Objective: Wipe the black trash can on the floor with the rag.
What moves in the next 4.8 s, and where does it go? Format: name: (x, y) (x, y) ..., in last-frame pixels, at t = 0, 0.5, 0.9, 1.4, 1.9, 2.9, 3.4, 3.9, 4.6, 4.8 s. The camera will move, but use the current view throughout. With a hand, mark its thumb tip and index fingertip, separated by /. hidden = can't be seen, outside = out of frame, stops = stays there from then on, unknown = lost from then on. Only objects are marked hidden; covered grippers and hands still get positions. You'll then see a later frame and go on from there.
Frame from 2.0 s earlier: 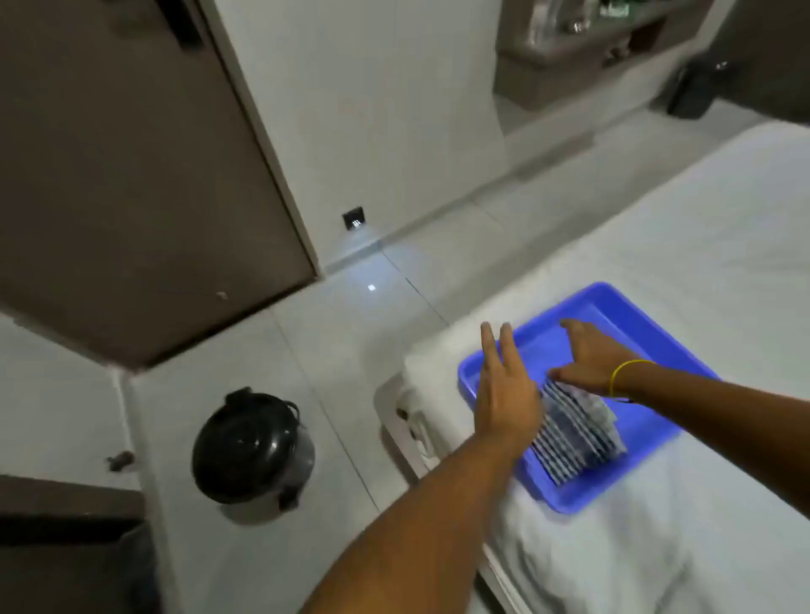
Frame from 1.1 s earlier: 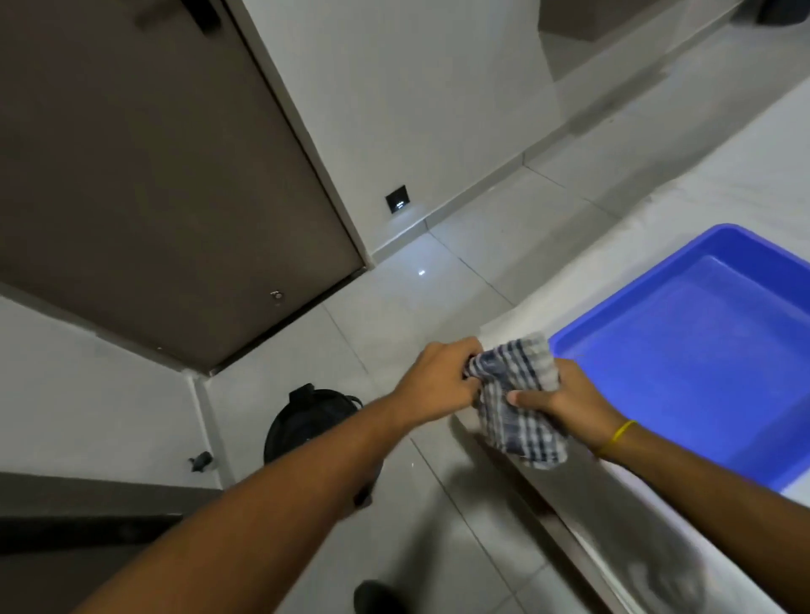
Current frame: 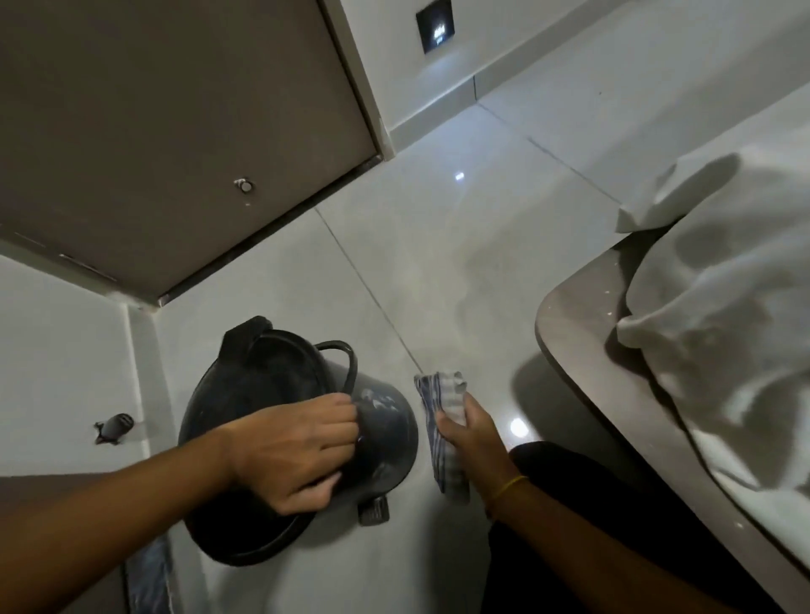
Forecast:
checkered blue and white rag: (443, 428) (346, 390) (376, 390) (365, 400) (304, 407) (386, 380) (332, 368) (354, 357) (358, 348) (327, 343)
black pedal trash can: (294, 441) (282, 459) (268, 456) (266, 451) (255, 453) (295, 417) (290, 422) (279, 422) (283, 405) (292, 395)
left hand: (345, 463)/(329, 459) (307, 494)/(305, 494) (285, 487)/(294, 482) (276, 463)/(286, 452) (269, 451)/(274, 451) (294, 349)/(285, 374) (294, 388)/(296, 386) (273, 385)/(269, 386) (295, 362)/(281, 362) (273, 319)/(269, 331)
right hand: (439, 417)/(433, 401) (326, 420)/(325, 383) (373, 416)/(367, 389) (353, 438)/(357, 391) (291, 471)/(282, 412) (370, 412)/(380, 368) (307, 419)/(305, 369) (335, 377)/(339, 348) (334, 361)/(336, 326) (305, 394)/(301, 345)

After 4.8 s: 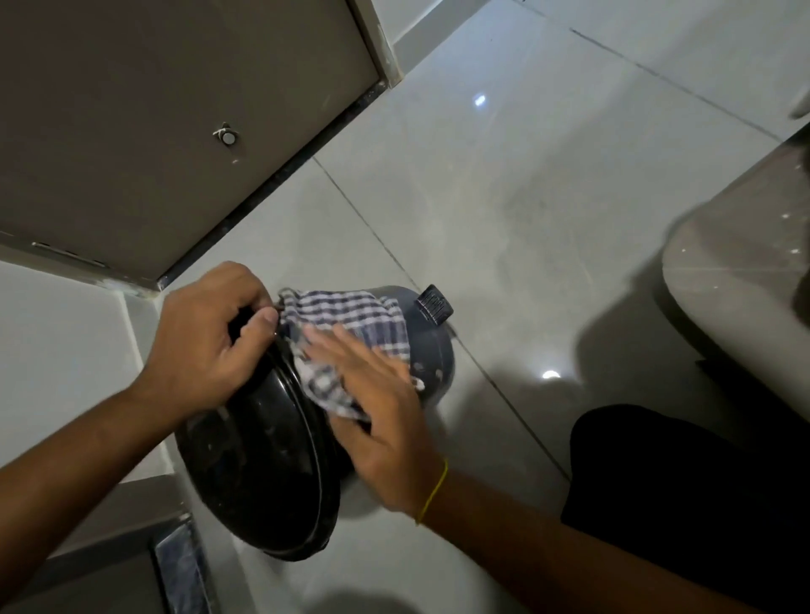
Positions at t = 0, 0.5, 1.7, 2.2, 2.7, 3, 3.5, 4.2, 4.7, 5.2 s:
checkered blue and white rag: (347, 339) (406, 326) (353, 355) (406, 323) (350, 386) (435, 360) (360, 325) (430, 275) (411, 338) (360, 284)
black pedal trash can: (308, 408) (303, 402) (286, 376) (281, 371) (323, 355) (309, 355) (307, 354) (327, 345) (300, 349) (284, 342)
left hand: (268, 305)/(266, 321) (264, 281)/(265, 300) (251, 292)/(261, 286) (275, 290)/(276, 270) (284, 274)/(254, 300) (255, 239)/(243, 274) (238, 237)/(215, 265) (378, 286)/(341, 276) (280, 213)/(239, 242) (243, 200)/(218, 228)
right hand: (325, 400)/(311, 336) (378, 353)/(379, 304) (322, 413)/(318, 352) (389, 337)/(391, 309) (323, 463)/(306, 408) (413, 388)/(426, 343) (341, 390)/(330, 325) (410, 304)/(414, 265) (376, 391)/(385, 331) (327, 345)/(333, 282)

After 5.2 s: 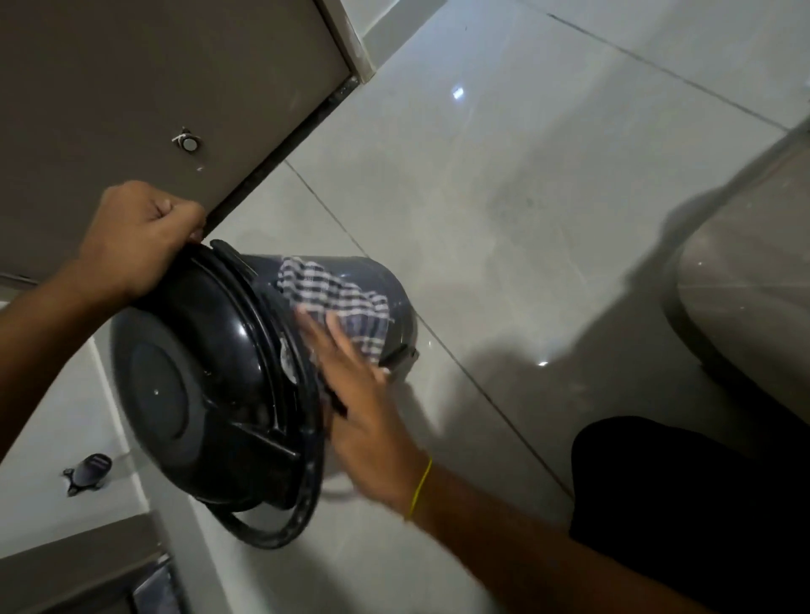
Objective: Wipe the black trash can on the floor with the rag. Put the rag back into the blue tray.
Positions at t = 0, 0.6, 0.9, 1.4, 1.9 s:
checkered blue and white rag: (334, 310) (437, 300) (420, 287) (328, 376) hidden
black pedal trash can: (256, 373) (303, 382) (280, 402) (110, 514) (110, 514)
left hand: (195, 219)/(170, 252) (349, 266)/(308, 273) (399, 391)/(373, 373) (224, 392)/(294, 332) unknown
right hand: (299, 381)/(302, 311) (433, 295)/(432, 274) (452, 260)/(418, 261) (319, 269)/(278, 295) unknown

